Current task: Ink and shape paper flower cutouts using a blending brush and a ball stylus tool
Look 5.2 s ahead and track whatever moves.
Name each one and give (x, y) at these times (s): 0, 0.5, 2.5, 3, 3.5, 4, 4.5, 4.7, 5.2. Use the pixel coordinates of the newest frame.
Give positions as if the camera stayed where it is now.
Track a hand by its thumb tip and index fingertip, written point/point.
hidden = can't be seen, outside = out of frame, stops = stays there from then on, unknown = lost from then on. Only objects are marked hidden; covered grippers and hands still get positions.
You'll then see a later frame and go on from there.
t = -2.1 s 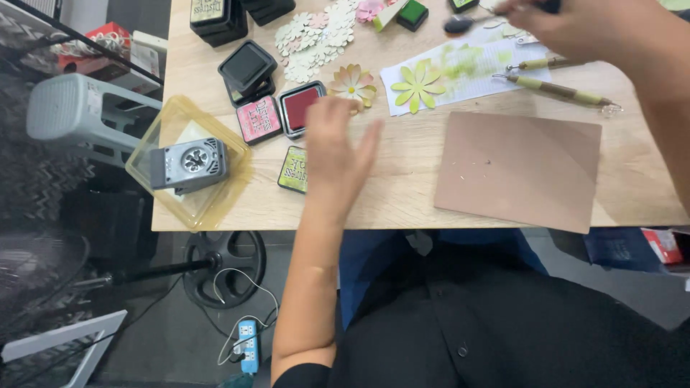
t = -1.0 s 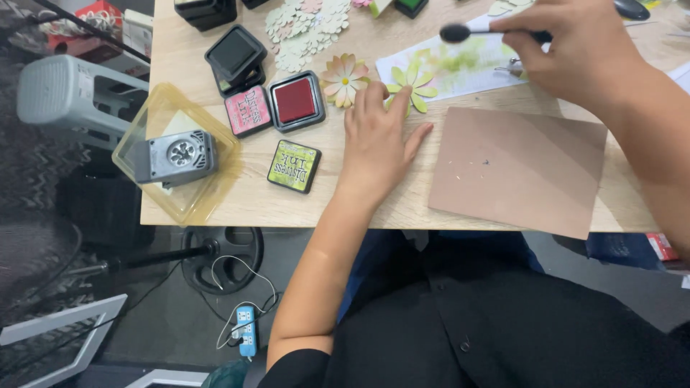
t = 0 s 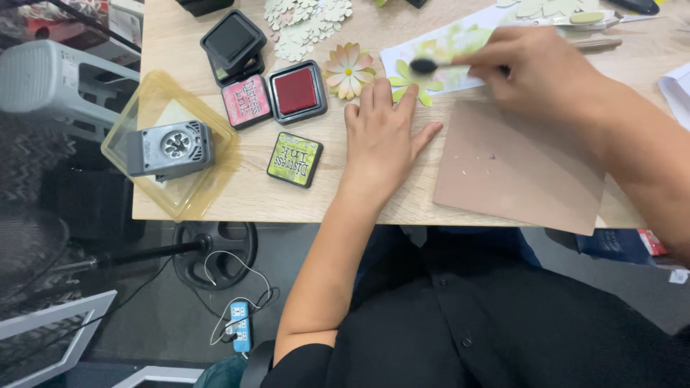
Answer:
yellow-green paper flower cutout: (416, 83) (414, 82) (351, 121) (367, 100) (449, 79) (440, 93) (444, 73) stops
black oval blending brush: (464, 63) (459, 63) hidden (485, 64) outside (328, 70) (531, 15) (528, 21) (511, 29)
white scrap paper with green ink stains: (455, 53) (455, 53) outside (464, 64) (485, 47) stops
left hand: (438, 124)/(412, 87) (439, 124)/(413, 87) (344, 124)/(342, 125) (362, 110)/(360, 109) (434, 93)/(445, 75) (447, 98)/(439, 73) (447, 103)/(442, 76) (447, 105)/(438, 86) (451, 104)/(444, 80)
right hand: (486, 58)/(464, 53) (475, 58)/(455, 58) (466, 12)/outside (510, 64)/(468, 51) outside (343, 67)/(325, 74) (544, 16)/(533, 14) (550, 19)/(531, 23) (526, 21)/(507, 31)

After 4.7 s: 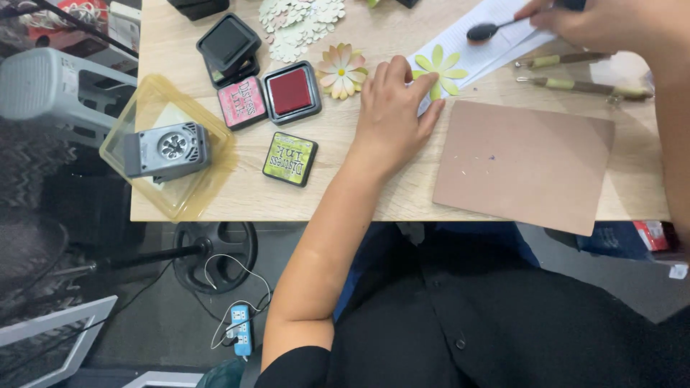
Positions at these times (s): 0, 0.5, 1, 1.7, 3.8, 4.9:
yellow-green paper flower cutout: (439, 72) (441, 71) (440, 71) (436, 76) (442, 76) (432, 89)
black oval blending brush: (520, 18) (503, 27) (497, 23) (496, 50) (540, 7) (480, 60)
white scrap paper with green ink stains: (477, 45) (477, 45) (477, 45) (477, 45) (474, 54) (467, 59)
left hand: (440, 102)/(432, 83) (444, 101)/(437, 78) (440, 103)/(435, 78) (437, 106)/(434, 81) (438, 89)/(439, 43) (422, 82)/(419, 81)
right hand: (540, 16)/(522, 20) (517, 18)/(499, 29) (514, 22)/(496, 26) (506, 47)/(493, 53) (550, 14)/(542, 10) (505, 50)/(484, 58)

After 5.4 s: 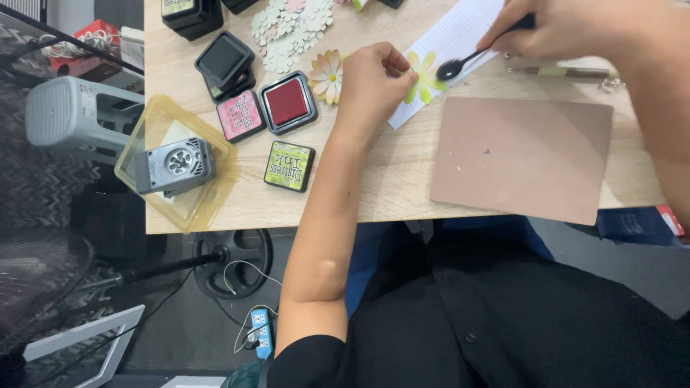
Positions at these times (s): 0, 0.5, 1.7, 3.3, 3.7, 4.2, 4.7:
black oval blending brush: (485, 48) (487, 45) (480, 48) hidden (500, 21) (471, 37) (462, 49)
left hand: (411, 78)/(408, 77) (414, 77)/(410, 79) (410, 79)/(404, 85) (407, 104)/(412, 94) (414, 107)/(416, 104) stops
right hand: (499, 42)/(482, 47) (496, 46)/(478, 52) (502, 36)/(482, 42) outside (511, 17)/(504, 17) (480, 34)/(468, 40) (473, 47)/(458, 55)

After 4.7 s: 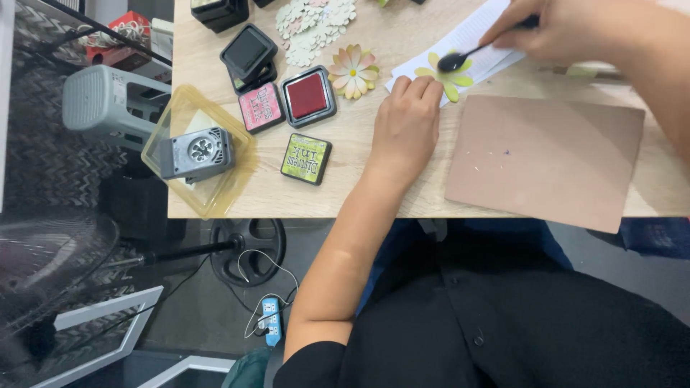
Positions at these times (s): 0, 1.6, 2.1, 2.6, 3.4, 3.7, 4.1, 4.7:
black oval blending brush: (487, 43) outside (338, 71) (516, 14) (487, 50) (513, 42) (488, 44) (482, 31)
left hand: (433, 102)/(436, 100) (437, 96)/(441, 92) (430, 102)/(439, 92) (451, 96)/(437, 99) (457, 102)/(451, 90) (456, 100)/(447, 94) (457, 102)/(449, 95) (452, 99)/(451, 93)
right hand: (499, 41)/(483, 48) (489, 27)/(474, 32) (350, 63)/(333, 77) (531, 12)/(515, 13) (502, 48)/(482, 54) (525, 39)/(509, 44) (504, 39)/(486, 47) (496, 26)/(475, 37)

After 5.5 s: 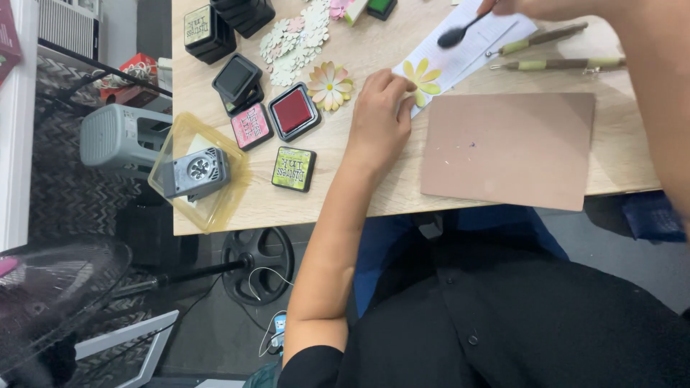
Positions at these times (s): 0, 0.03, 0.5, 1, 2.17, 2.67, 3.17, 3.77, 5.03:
yellow-green paper flower cutout: (418, 81) (418, 82) (404, 88) stops
black oval blending brush: (480, 17) (486, 13) (498, 16) (358, 46) hidden (469, 56) (465, 49) (459, 41) (374, 22)
left hand: (409, 100)/(412, 93) (410, 101)/(413, 89) (415, 98)/(394, 83) (412, 110)/(395, 97) (405, 116)/(397, 115) (403, 117)/(397, 118) (404, 116)/(398, 116) stops
right hand: (491, 15)/(477, 26) (492, 15)/(479, 25) (508, 11)/(494, 15) (374, 43)/(375, 43) unknown

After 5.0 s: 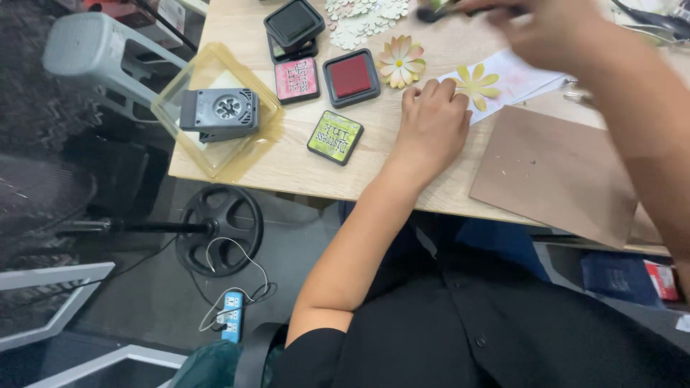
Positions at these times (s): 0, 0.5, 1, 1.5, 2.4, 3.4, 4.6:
black oval blending brush: (469, 10) (445, 26) (554, 58) (535, 61) (509, 69) (536, 77) (516, 58)
right hand: (501, 13)/(466, 8) (460, 26)/(433, 27) (567, 53)/(555, 60) (548, 58)/(530, 67) (523, 68)/(503, 71) (549, 74)/(531, 79) (540, 55)/(517, 63)

